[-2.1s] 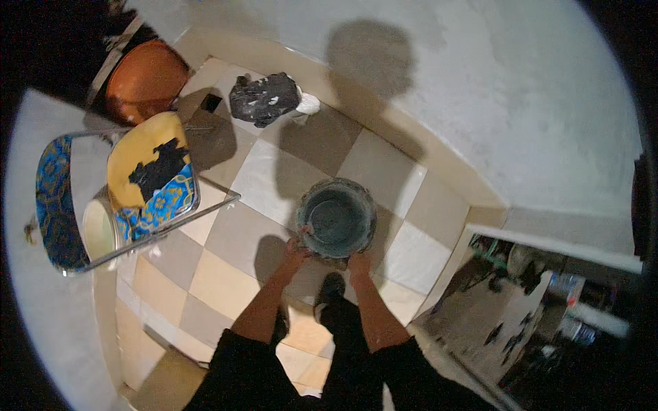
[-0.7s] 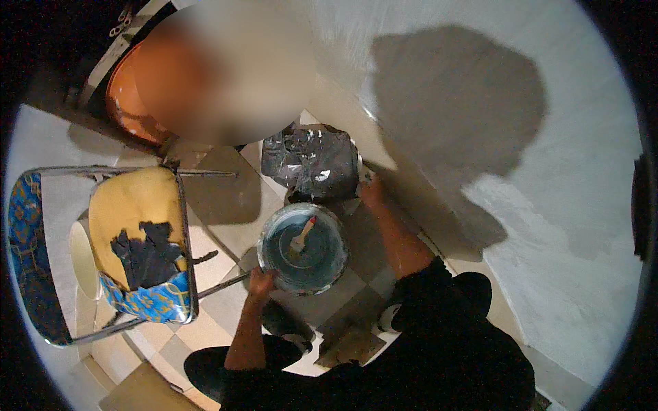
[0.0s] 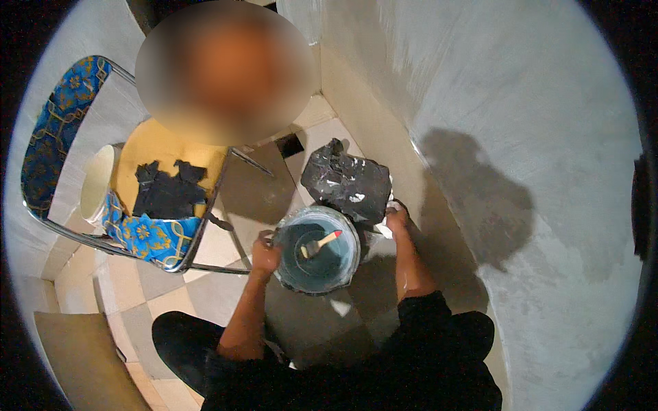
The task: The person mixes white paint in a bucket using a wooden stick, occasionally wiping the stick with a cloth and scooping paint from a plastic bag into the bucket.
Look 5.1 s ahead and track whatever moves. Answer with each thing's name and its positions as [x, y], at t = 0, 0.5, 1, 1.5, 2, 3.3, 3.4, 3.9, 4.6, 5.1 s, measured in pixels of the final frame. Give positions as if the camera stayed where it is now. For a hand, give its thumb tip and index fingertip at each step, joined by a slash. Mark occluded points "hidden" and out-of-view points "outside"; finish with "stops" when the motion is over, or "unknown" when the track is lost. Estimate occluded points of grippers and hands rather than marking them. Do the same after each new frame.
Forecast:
wooden paintbrush with red tip: [321, 244] [321, 244] [321, 244] [321, 244] [321, 244] [302, 251] [296, 260] [295, 265] [288, 280] [288, 280]
small plastic bag of white paint: [388, 219] [389, 221] [398, 221] [341, 245] [359, 251] [372, 270] [365, 269] [369, 267] [365, 266] [364, 261]
left hand: [281, 245]/[272, 233] [292, 252]/[283, 234] [319, 244]/[312, 230] [359, 254]/[350, 236] [366, 268]/[347, 254] [318, 270]/[310, 250] [312, 274]/[299, 258] [311, 275]/[297, 267] [354, 263]/[358, 257] [359, 269]/[367, 268]
right hand: [389, 210]/[394, 201] [387, 210]/[387, 205] [401, 211]/[403, 208] [342, 250]/[344, 236] [347, 268]/[344, 258] [358, 273]/[358, 269] [348, 274]/[349, 264] [353, 273]/[356, 266] [359, 264]/[364, 259] [349, 261]/[363, 261]

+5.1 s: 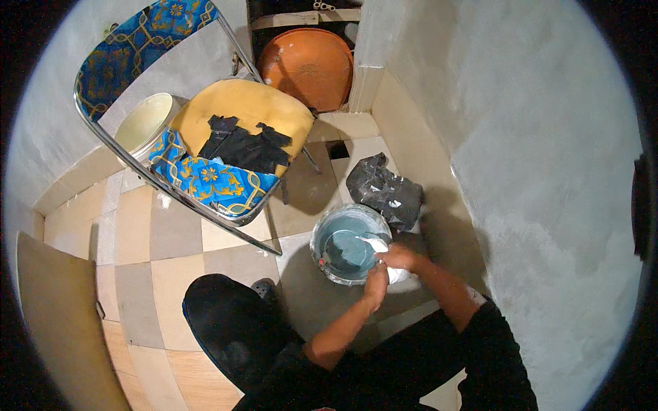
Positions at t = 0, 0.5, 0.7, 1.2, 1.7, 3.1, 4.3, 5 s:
left hand: [385, 264]/[389, 266] [394, 261]/[400, 261] [388, 258]/[388, 255] [392, 270]/[386, 273] [395, 271]/[390, 277] [397, 273]/[395, 276] [392, 261]/[393, 268] [385, 262]/[387, 267]

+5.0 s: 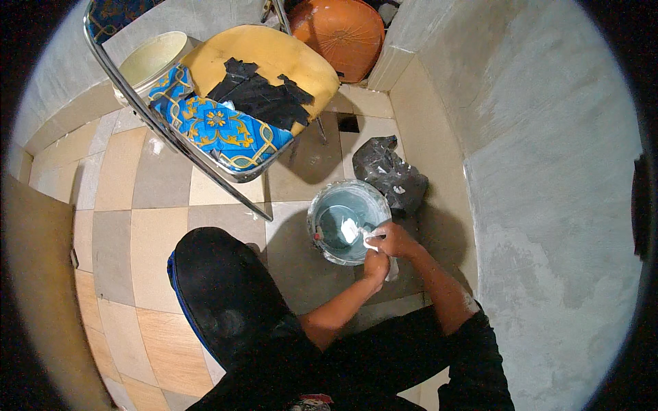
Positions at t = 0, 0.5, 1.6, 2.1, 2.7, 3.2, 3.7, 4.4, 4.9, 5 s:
left hand: [379, 246]/[379, 251] [381, 248]/[382, 242] [383, 257]/[386, 262] [376, 252]/[377, 262] [379, 248]/[373, 255] [386, 250]/[382, 252] [380, 251]/[375, 257] [375, 250]/[370, 256] stops
right hand: [365, 242]/[372, 242] [362, 243]/[372, 242] [363, 243]/[374, 239] [357, 236]/[368, 230] [362, 232]/[373, 229] [368, 243]/[374, 242] [359, 237]/[369, 234] [355, 225]/[366, 222] [353, 220]/[362, 219] [354, 219]/[363, 219]

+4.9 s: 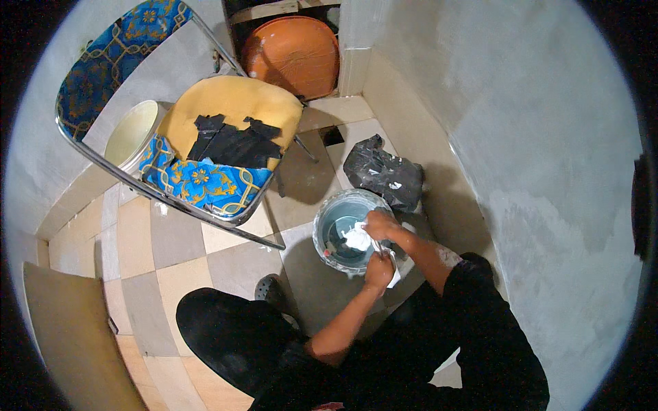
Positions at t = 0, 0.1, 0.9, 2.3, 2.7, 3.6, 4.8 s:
paint-stained grey-blue bucket: [354, 231] [354, 231] [354, 231] [354, 231] [354, 231] [349, 231] [351, 254]
wooden paintbrush with red tip: [330, 249] [330, 249] [330, 249] [330, 249] [330, 249] [322, 253] [323, 298]
small plastic bag of white paint: [382, 250] [384, 249] [393, 252] [389, 249] [420, 233] [415, 219] [415, 219]
left hand: [386, 251]/[384, 258] [386, 251]/[384, 258] [397, 250]/[402, 256] [400, 245]/[404, 246] [422, 243]/[416, 238] [341, 219]/[339, 200] [298, 297]/[299, 309]
right hand: [363, 227]/[371, 224] [363, 227]/[372, 224] [366, 224]/[370, 224] [392, 226]/[393, 224] [443, 222]/[442, 221] [407, 192]/[406, 182] [426, 246]/[419, 226]

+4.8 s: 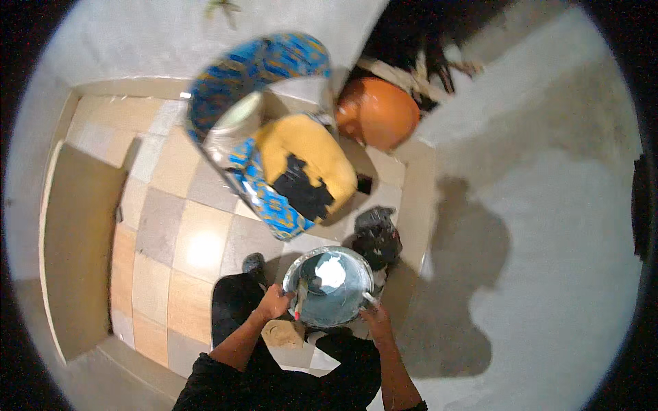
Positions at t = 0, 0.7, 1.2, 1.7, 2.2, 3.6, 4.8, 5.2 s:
paint-stained grey-blue bucket: [328, 287] [174, 123] [169, 91] [183, 77] [212, 86] [217, 101] [214, 95] [227, 99]
wooden paintbrush with red tip: [301, 298] [154, 169] [154, 127] [190, 84] [213, 92] [214, 111] [207, 110] [210, 102]
left hand: [293, 296]/[289, 299] [121, 154]/[127, 164] [133, 98]/[133, 109] [150, 75]/[147, 90] [177, 88]/[176, 100] [187, 98]/[188, 109] [184, 92]/[183, 101] [194, 100]/[193, 110]
right hand: [361, 309]/[366, 297] [203, 89]/[212, 84] [237, 10]/[249, 3] [229, 17]/[242, 11] [220, 13]/[239, 6] [229, 56]/[231, 61] [246, 62]/[242, 62] [232, 51]/[232, 51]

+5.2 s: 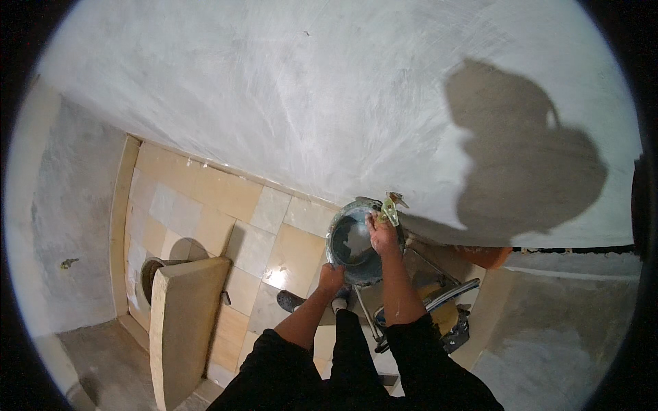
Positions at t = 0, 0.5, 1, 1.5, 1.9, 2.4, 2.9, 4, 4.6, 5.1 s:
paint-stained grey-blue bucket: [363, 244] [362, 245] [360, 244] [335, 255] [308, 257] [255, 262] [232, 267] [209, 285] [183, 304] [171, 311]
wooden paintbrush with red tip: [355, 260] [361, 254] [368, 246] [345, 254] [319, 252] [247, 280] [242, 275] [200, 284] [178, 289] [169, 315]
left hand: [343, 267]/[340, 270] [345, 271]/[340, 273] [342, 270]/[339, 271] [318, 281]/[317, 282] [291, 288]/[294, 291] [249, 306]/[255, 300] [230, 304]/[237, 305] [219, 320]/[227, 321] [191, 340]/[199, 340] [180, 349]/[186, 346]
right hand: [376, 213]/[376, 212] [365, 217]/[370, 219] [380, 222]/[377, 226] [381, 218]/[389, 203] [404, 204]/[402, 201] [257, 271]/[250, 256] [249, 259]/[249, 254] [211, 283]/[214, 277] [184, 285]/[187, 281] [175, 313]/[179, 309]

